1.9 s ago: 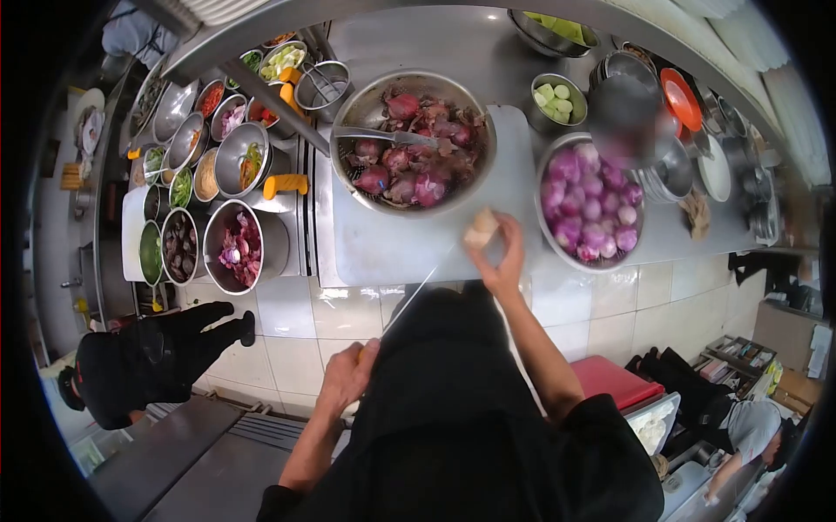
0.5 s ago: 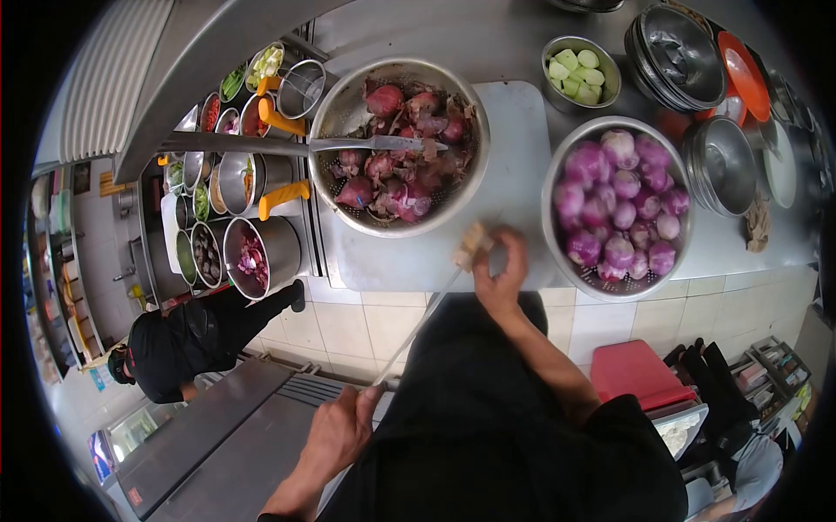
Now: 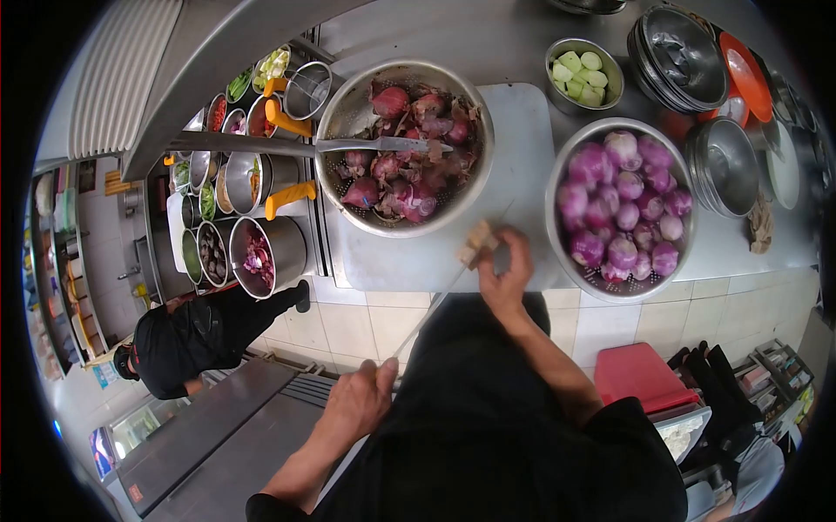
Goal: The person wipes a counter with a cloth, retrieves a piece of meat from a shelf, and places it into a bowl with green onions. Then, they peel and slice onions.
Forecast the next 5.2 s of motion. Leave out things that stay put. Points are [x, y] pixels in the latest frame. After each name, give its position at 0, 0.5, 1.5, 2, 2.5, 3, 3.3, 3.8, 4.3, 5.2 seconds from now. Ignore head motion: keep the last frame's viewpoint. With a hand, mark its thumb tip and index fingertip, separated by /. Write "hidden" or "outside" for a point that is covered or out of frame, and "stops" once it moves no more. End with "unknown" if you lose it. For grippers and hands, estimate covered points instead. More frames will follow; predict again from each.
pale chunk of meat: [477, 243] [478, 241] [471, 243] [461, 267] [451, 294] [511, 273] [497, 260] [384, 296] [220, 362] [183, 316]
long yellow-handled knife: [421, 325] [448, 286] [323, 351] [302, 327] [301, 242] stops
small steel mixing bowl: [728, 167] [728, 167] [728, 167] [728, 167] [728, 167] [728, 167] [726, 163] [749, 165] [275, 331] [193, 315]
left hand: [392, 364]/[375, 381] [425, 312]/[410, 330] [301, 388]/[322, 408] [277, 351]/[286, 368] [277, 306]/[266, 290] [498, 281]/[496, 262] [480, 263]/[482, 252] [368, 304]/[371, 288] [236, 373]/[215, 365] [181, 335]/[180, 333]
right hand: [489, 251]/[500, 233] [489, 251]/[499, 235] [451, 253]/[481, 217] [434, 275]/[473, 241] [433, 308]/[460, 264] [540, 295]/[581, 217] [748, 185]/[771, 177] [782, 187]/[788, 190] [252, 340]/[265, 337] [174, 170]/[175, 165]

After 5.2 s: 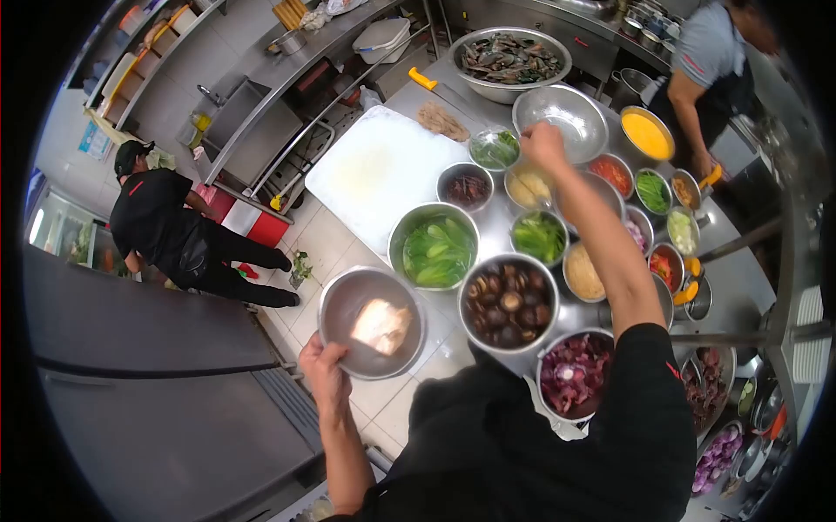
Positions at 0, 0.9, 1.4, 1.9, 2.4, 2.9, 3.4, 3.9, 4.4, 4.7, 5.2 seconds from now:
pale chunk of meat: [380, 325] [355, 216] [352, 224] [359, 216] [412, 197] [484, 302] [585, 494] [728, 434] [738, 350] [733, 343] [733, 343]
small steel mixing bowl: [371, 322] [353, 213] [349, 220] [355, 212] [408, 189] [485, 291] [598, 492] [735, 432] [744, 349] stops
bunch of green onions: [495, 149] [495, 149] [490, 144] [500, 104] [439, 140] [483, 260] [614, 521] [739, 432] [747, 349] stops
left hand: [342, 345]/[342, 338] [323, 222]/[321, 220] [322, 228]/[319, 228] [328, 221]/[325, 219] [379, 190]/[375, 191] [455, 264]/[454, 259] [588, 468]/[601, 466] [726, 420]/[726, 415] [735, 334]/[733, 332] [729, 319]/[725, 317] [731, 468]/[727, 464]
right hand: [524, 140]/[522, 134] [509, 140]/[509, 131] [509, 132]/[506, 126] [526, 95]/[527, 88] [479, 120]/[487, 106] [522, 263]/[529, 251] [640, 514]/[651, 508] outside outside [703, 518]/[708, 521] [733, 475]/[737, 472]

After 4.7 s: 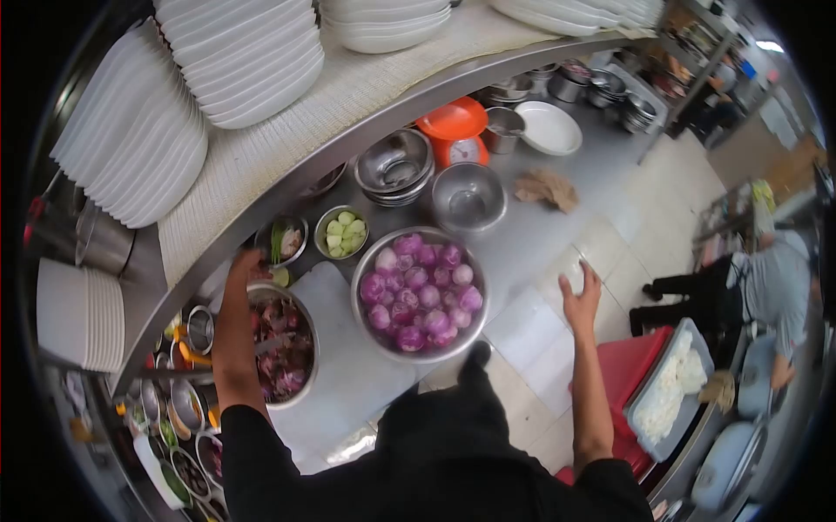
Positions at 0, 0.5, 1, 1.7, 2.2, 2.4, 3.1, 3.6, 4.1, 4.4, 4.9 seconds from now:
crumpled brown cloth: [546, 189] [524, 190] [523, 214] [506, 238] [504, 248] [502, 248] [520, 259] stops
small steel knife: [274, 343] [274, 343] [274, 343] [274, 343] [274, 343] [274, 343] [251, 342] [237, 385] [249, 403] [249, 410] [240, 419]
steel colander of unpeeled onions: [272, 345] [272, 345] [272, 345] [272, 345] [272, 345] [272, 345] [272, 345] [262, 349] [277, 342] [278, 367] [276, 385]
left hand: [262, 251]/[263, 254] [361, 325]/[362, 324] [462, 432]/[474, 444] [396, 487]/[405, 487] [285, 444]/[284, 442] [247, 398]/[241, 396] [232, 361]/[229, 351] [230, 407]/[227, 401] [245, 434]/[250, 431] [248, 436]/[253, 434] [243, 442]/[251, 441]
right hand: [562, 278]/[582, 261] [535, 193]/[537, 183] [532, 210]/[537, 213] [510, 247]/[518, 230] [505, 252]/[517, 244] [503, 251]/[516, 239] [418, 295]/[428, 275] [289, 387]/[287, 371] [311, 374]/[317, 350] [313, 400]/[320, 372] [296, 410]/[292, 383]

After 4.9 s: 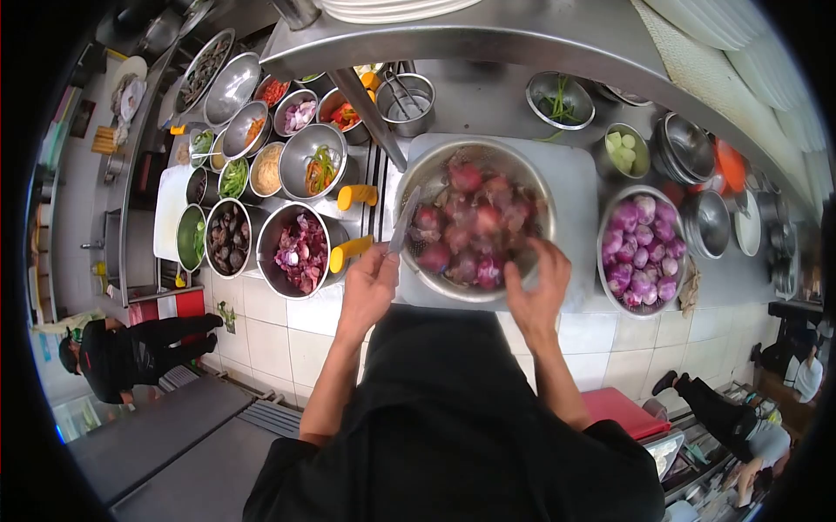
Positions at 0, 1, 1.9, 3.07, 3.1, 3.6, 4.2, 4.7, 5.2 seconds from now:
small steel knife: [402, 224] [317, 235] [284, 249] [346, 236] [347, 237] [301, 245] [273, 239] [297, 257] [300, 266]
red onion: [489, 271] [434, 252] [266, 251] [342, 252] [344, 250] [363, 241] [289, 254] [328, 315] [294, 288]
left hand: [395, 256]/[400, 259] [304, 260]/[309, 270] [278, 275]/[280, 264] [335, 256]/[346, 261] [336, 263]/[347, 265] [294, 260]/[295, 264] [271, 264]/[266, 259] [294, 286]/[297, 295] [286, 301]/[293, 288]
right hand: [511, 267]/[539, 240] [471, 232]/[438, 226] [288, 206]/[268, 232] [365, 222]/[361, 236] [366, 222]/[362, 236] [400, 216]/[380, 221] [311, 235]/[303, 233] [365, 301]/[343, 287] [338, 276]/[311, 262]

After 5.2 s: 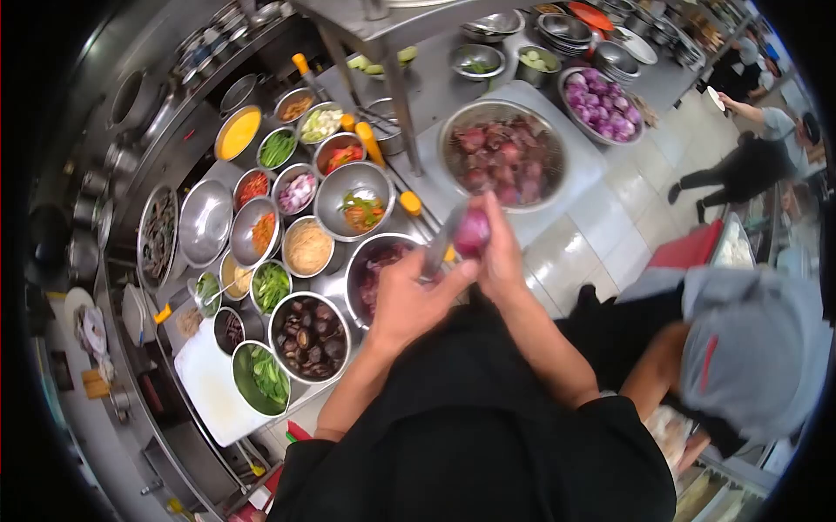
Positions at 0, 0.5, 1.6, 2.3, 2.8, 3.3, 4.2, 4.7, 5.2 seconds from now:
small steel knife: [443, 240] [403, 245] [376, 278] [384, 241] [388, 240] [374, 259] [358, 277] [376, 247] [371, 241]
red onion: [472, 232] [426, 238] [412, 233] [402, 227] [406, 231] [391, 223] [393, 223] [392, 230] [388, 234]
left hand: [464, 266]/[452, 261] [423, 260]/[414, 258] [380, 298]/[364, 309] [409, 249]/[402, 259] [402, 241]/[412, 262] [385, 248]/[399, 268] [382, 289]/[368, 300] [399, 252]/[395, 255] [381, 245]/[396, 253]
right hand: [498, 191]/[462, 211] [440, 202]/[416, 219] [419, 193]/[401, 222] [387, 186]/[380, 216] [386, 194]/[383, 225] [397, 178]/[376, 216] [388, 181]/[379, 217] [381, 193]/[370, 221] [373, 199]/[366, 226]

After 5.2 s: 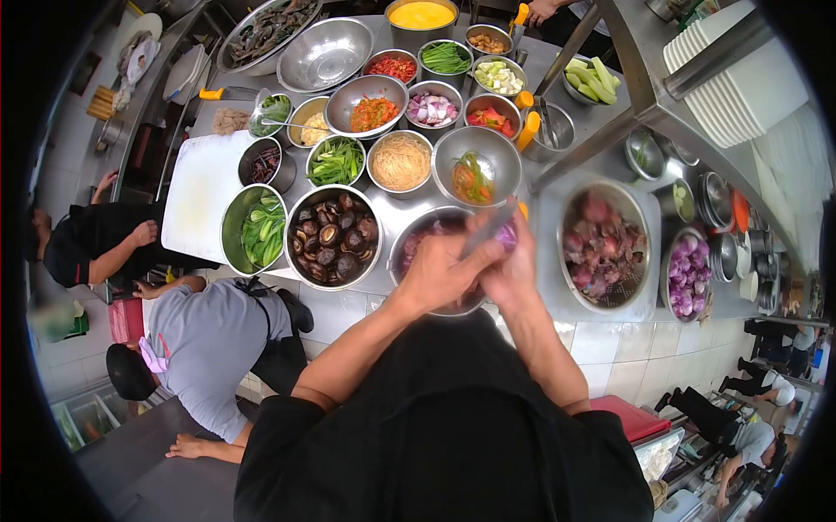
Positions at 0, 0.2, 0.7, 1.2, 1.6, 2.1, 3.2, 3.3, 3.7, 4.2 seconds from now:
small steel knife: [486, 231] [485, 232] [494, 253] [436, 246] [428, 245] [469, 259] [450, 236] [447, 236] [474, 274] [442, 252]
red onion: [502, 238] [502, 235] [500, 225] [484, 232] [483, 243] [500, 254] [474, 250] [474, 249] [472, 225] [494, 222]
left hand: [498, 247]/[491, 256] [495, 242]/[489, 257] [494, 268]/[480, 277] [435, 270]/[410, 272] [449, 270]/[438, 258] [493, 280]/[484, 276] [456, 246]/[452, 281] [454, 247]/[452, 280] [476, 289]/[476, 278] [445, 270]/[425, 280]
right hand: [518, 199]/[491, 214] [526, 198]/[493, 209] [536, 200]/[498, 216] [509, 211]/[483, 217] [511, 227]/[481, 223] [516, 229]/[500, 229] [479, 219]/[453, 216] [478, 219]/[456, 218] [493, 199]/[463, 214] [513, 198]/[491, 205]

